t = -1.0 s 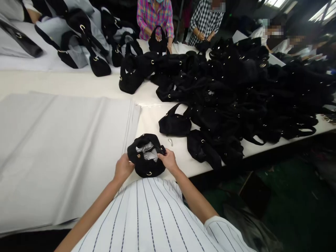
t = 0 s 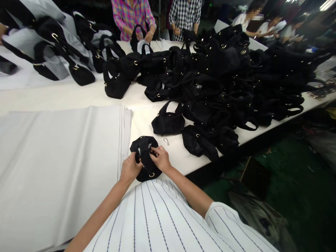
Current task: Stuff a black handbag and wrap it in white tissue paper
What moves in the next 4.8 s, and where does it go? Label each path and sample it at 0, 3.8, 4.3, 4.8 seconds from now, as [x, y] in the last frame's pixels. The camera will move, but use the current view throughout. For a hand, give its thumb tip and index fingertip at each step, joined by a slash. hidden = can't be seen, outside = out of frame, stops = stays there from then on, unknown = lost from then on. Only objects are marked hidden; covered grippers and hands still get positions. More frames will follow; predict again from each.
black handbag with gold rings: [145, 157] [150, 163] [152, 168] [153, 167]
left hand: [142, 158]/[140, 155] [129, 161]/[140, 159] [130, 162]/[140, 162] [127, 160]/[140, 162]
right hand: [150, 154]/[150, 148] [145, 164]/[146, 166] [140, 163]/[139, 167] unknown

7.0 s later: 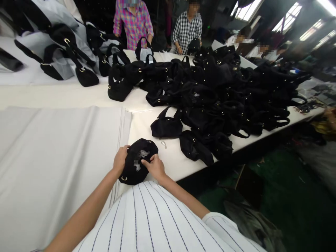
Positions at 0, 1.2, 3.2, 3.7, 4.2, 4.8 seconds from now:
black handbag with gold rings: [138, 162] [142, 159] [144, 157] [141, 156] [141, 152] [141, 160]
left hand: [133, 150]/[132, 148] [138, 160]/[133, 155] unknown
right hand: [142, 161]/[151, 160] [147, 153]/[147, 152] [145, 160]/[150, 158] [145, 159]/[148, 158] [145, 153]/[146, 149] [137, 152]/[137, 140]

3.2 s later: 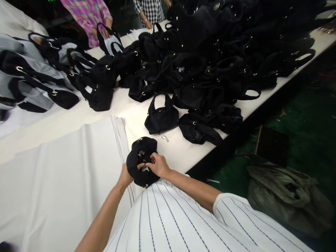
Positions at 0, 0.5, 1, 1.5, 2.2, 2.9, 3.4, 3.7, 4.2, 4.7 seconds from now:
black handbag with gold rings: [143, 162] [140, 162] [137, 160] [141, 166] [139, 171] [138, 170] [136, 172] [134, 172] [133, 171] [126, 172]
right hand: [146, 164]/[151, 161] [145, 164]/[148, 162] [141, 159]/[142, 155] [135, 159]/[131, 147] [131, 156]/[129, 155] [141, 162]/[142, 161] [136, 167]/[139, 163] [136, 168]/[137, 165] [139, 166]/[137, 164] [131, 169]/[132, 167]

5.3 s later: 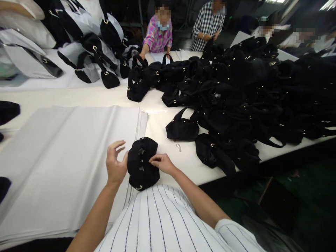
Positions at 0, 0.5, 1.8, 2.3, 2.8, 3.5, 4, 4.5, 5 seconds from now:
black handbag with gold rings: [143, 163] [149, 163] [162, 149] [140, 155] [131, 164] [146, 148] [156, 151] [158, 157] [155, 162]
right hand: [150, 164]/[147, 163] [156, 176]/[155, 156] [174, 149]/[176, 137] [174, 167]/[177, 138] [147, 180]/[164, 132] [158, 144]/[152, 144] [165, 158]/[164, 150] [181, 140]/[176, 139] [182, 152]/[175, 149]

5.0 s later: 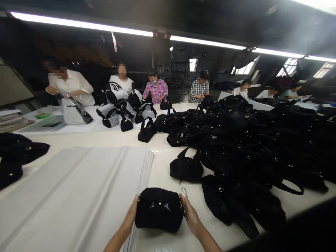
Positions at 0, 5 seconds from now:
black handbag with gold rings: [159, 209] [161, 125]
black handbag with gold rings: [186, 168] [166, 194]
right hand: [188, 196]/[181, 193] [179, 196]/[175, 197]

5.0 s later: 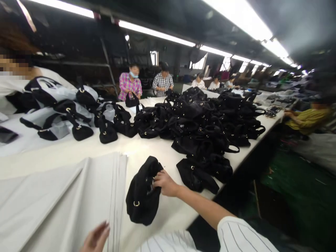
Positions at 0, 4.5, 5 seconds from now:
black handbag with gold rings: [144, 192] [157, 192] [157, 192]
left hand: [109, 219]/[110, 215] [124, 204]/[126, 196] outside
right hand: [157, 188]/[154, 191] [146, 219]/[134, 216] unknown

